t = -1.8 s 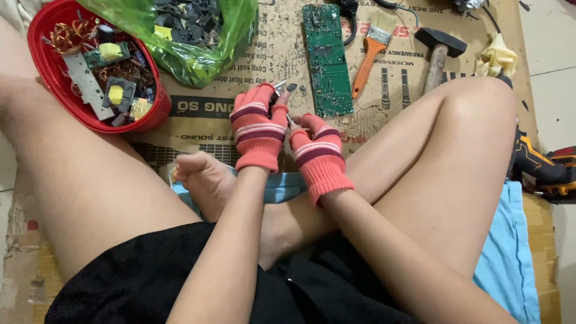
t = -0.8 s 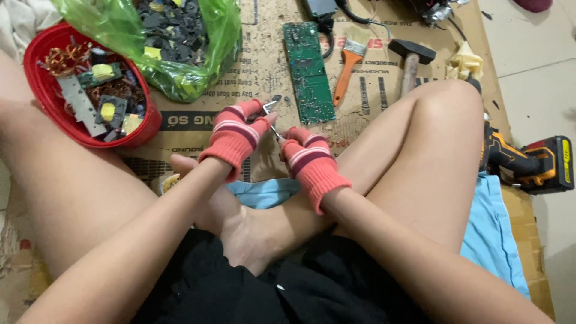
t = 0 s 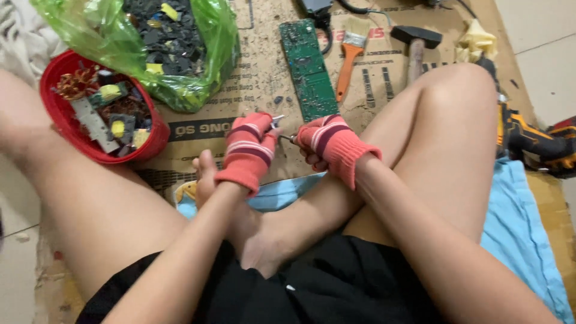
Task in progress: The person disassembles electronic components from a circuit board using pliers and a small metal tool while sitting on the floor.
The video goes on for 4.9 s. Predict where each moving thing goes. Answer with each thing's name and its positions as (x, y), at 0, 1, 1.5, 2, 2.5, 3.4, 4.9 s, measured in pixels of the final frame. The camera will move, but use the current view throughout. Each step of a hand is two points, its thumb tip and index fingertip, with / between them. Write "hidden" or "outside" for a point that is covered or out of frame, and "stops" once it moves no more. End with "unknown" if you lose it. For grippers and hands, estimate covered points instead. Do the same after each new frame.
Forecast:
small metal heat sink with black component: (275, 121) (274, 115) (275, 123) (273, 124) (271, 131) (267, 142) (266, 146)
small screwdriver with amber handle: (290, 138) (287, 140) (313, 127) (296, 135) (296, 143) (282, 143) (273, 135)
left hand: (280, 130)/(274, 131) (279, 120)/(272, 110) (280, 140)/(265, 120) (282, 138)/(268, 128) (261, 125)/(251, 121) (265, 139)/(262, 154) (255, 143)/(255, 147)
right hand: (307, 140)/(304, 145) (299, 150)/(293, 142) (317, 143)/(318, 139) (307, 139)/(303, 146) (307, 148)/(300, 152) (294, 148)/(292, 145) (281, 127)/(296, 130)

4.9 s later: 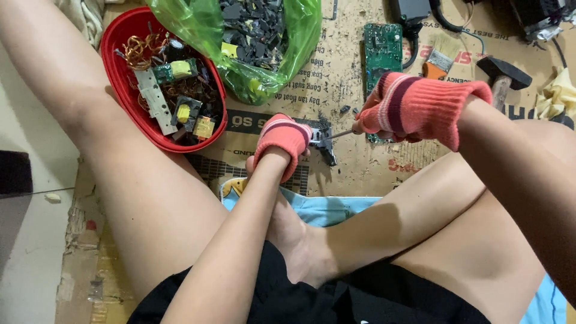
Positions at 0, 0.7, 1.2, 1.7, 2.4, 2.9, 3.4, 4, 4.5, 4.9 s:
small screwdriver with amber handle: (347, 132) (326, 134) (338, 131) (333, 131) (347, 143) (338, 139) (323, 135) (307, 130) (300, 133) (324, 128)
left hand: (305, 129)/(301, 133) (304, 130)/(301, 132) (304, 133)/(300, 135) (304, 130)/(302, 131) (312, 124)/(304, 133) (309, 117)/(303, 125) (309, 115)/(304, 121) (308, 117)/(305, 120) (310, 117)/(307, 120) (313, 118)/(310, 121)
right hand: (365, 128)/(372, 132) (345, 137)/(341, 136) (361, 144)/(361, 140) (354, 142)/(346, 141) (379, 154)/(376, 150) (376, 146)/(374, 138) (376, 133)/(368, 142) (367, 127)/(376, 136) (351, 151)/(365, 153) (372, 146)/(364, 128)

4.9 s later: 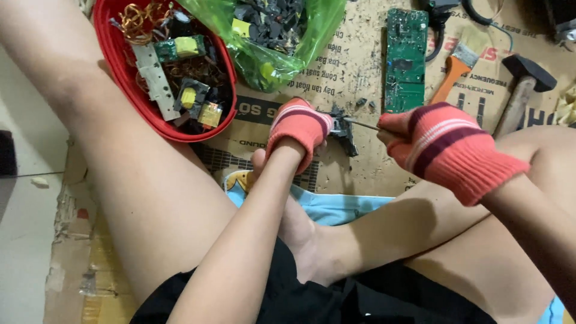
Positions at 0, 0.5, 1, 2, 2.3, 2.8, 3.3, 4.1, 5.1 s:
small metal heat sink with black component: (333, 123) (335, 124) (336, 123) (495, 115) (444, 101) (408, 101) (348, 77) (359, 137) (333, 111)
small screwdriver with amber handle: (370, 127) (357, 122) (422, 88) (463, 128) (411, 124) stops
knife with yellow handle: (474, 152) (474, 152) (474, 152) (474, 152) (474, 152) (474, 152) (474, 152) (416, 184) (398, 117)
left hand: (330, 112)/(325, 114) (331, 116)/(328, 116) (334, 118)/(331, 118) (497, 152)/(478, 125) (461, 118)/(440, 100) (420, 101)/(397, 90) (338, 85)/(343, 78) (355, 131)/(358, 144) (336, 110)/(322, 114)
right hand: (394, 146)/(385, 127) (378, 141)/(366, 124) (425, 105)/(417, 109) (506, 173)/(488, 147) (516, 153)/(500, 135) (450, 168)/(449, 160) (462, 229)/(467, 230) (403, 157)/(408, 149) (383, 134)/(366, 120)

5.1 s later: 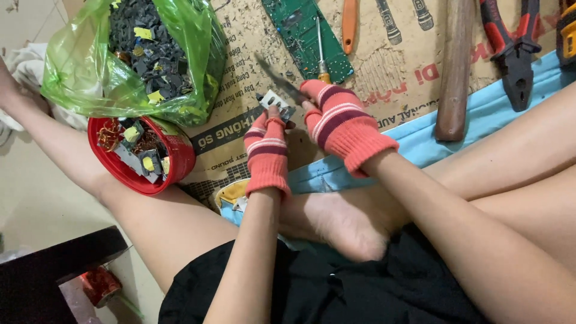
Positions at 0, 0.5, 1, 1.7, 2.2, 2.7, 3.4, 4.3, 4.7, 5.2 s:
small metal heat sink with black component: (277, 106) (280, 106) (281, 116) (273, 122) (271, 115) (259, 110) (280, 123) (283, 118) (283, 117) (274, 118)
knife with yellow handle: (290, 87) (293, 83) (301, 116) (291, 120) (291, 127) (286, 112) (318, 106) (310, 124) (309, 126) (294, 128)
left hand: (272, 107)/(277, 112) (274, 107)/(276, 111) (273, 115)/(282, 127) (265, 119)/(267, 132) (272, 110)/(270, 123) (257, 113)/(252, 119) (286, 140)/(277, 120) (291, 132)/(273, 121) (292, 132)/(274, 121) (290, 132)/(265, 123)
right hand: (308, 102)/(299, 96) (308, 99)/(303, 87) (314, 123)/(319, 120) (303, 120)/(312, 125) (290, 131)/(311, 133) (302, 120)/(302, 128) (332, 109)/(343, 117) (322, 125)/(339, 143) (322, 128)/(342, 152) (305, 140)/(325, 152)

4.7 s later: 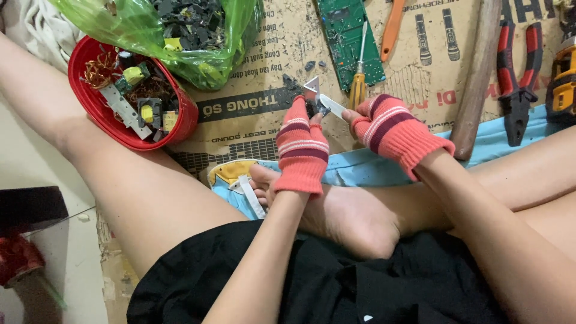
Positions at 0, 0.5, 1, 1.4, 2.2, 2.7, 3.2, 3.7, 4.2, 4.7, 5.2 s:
small metal heat sink with black component: (313, 95) (303, 93) (312, 92) (306, 89) (319, 89) (318, 88) (317, 89) (316, 83) (313, 83) (318, 84) (338, 94)
knife with yellow handle: (337, 109) (324, 106) (335, 111) (354, 88) (341, 97) (340, 98) (336, 102) (334, 100) (332, 103) (337, 104) (358, 116)
left hand: (320, 110)/(300, 97) (316, 110)/(291, 96) (322, 109)/(304, 95) (315, 102)/(293, 90) (327, 107)/(308, 88) (327, 107)/(306, 88) (323, 111)/(304, 89) (319, 106)/(303, 86) (321, 110)/(301, 87) (328, 103)/(309, 85) (340, 112)/(328, 92)
right hand: (349, 113)/(361, 141) (334, 119)/(344, 138) (350, 111)/(365, 138) (363, 90)/(369, 114) (355, 102)/(362, 123) (352, 104)/(359, 124) (349, 104)/(359, 133) (343, 109)/(354, 129) (338, 111)/(349, 128) (350, 113)/(357, 131) (372, 118)/(384, 144)

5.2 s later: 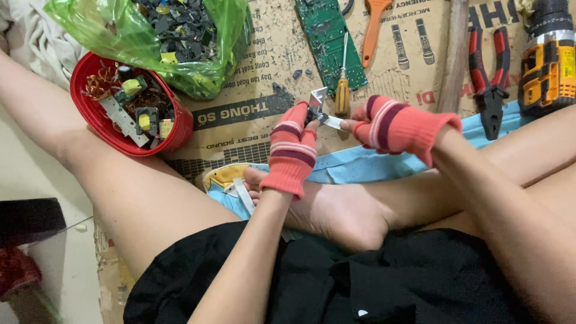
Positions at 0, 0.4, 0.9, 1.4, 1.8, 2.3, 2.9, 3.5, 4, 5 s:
small metal heat sink with black component: (317, 103) (303, 96) (301, 92) (302, 94) (318, 105) (315, 109) (310, 113) (316, 115) (315, 113) (311, 112)
knife with yellow handle: (335, 122) (325, 119) (337, 102) (339, 103) (389, 100) (387, 102) (381, 112) (340, 128) (381, 106) (388, 118)
left hand: (319, 119)/(308, 101) (314, 114)/(298, 98) (309, 112)/(295, 95) (306, 114)/(294, 95) (313, 124)/(312, 104) (323, 133)/(325, 117) (324, 130)/(313, 120) (330, 134)/(315, 116) (324, 136)/(317, 115) (326, 127)/(316, 127)
right hand: (348, 124)/(359, 148) (342, 123)/(351, 141) (352, 104)/(345, 108) (351, 109)/(349, 123) (357, 99)/(376, 107) (358, 106)/(369, 104) (344, 117)/(369, 123) (358, 120)/(367, 141) (376, 115)/(354, 108) (352, 124)/(358, 123)

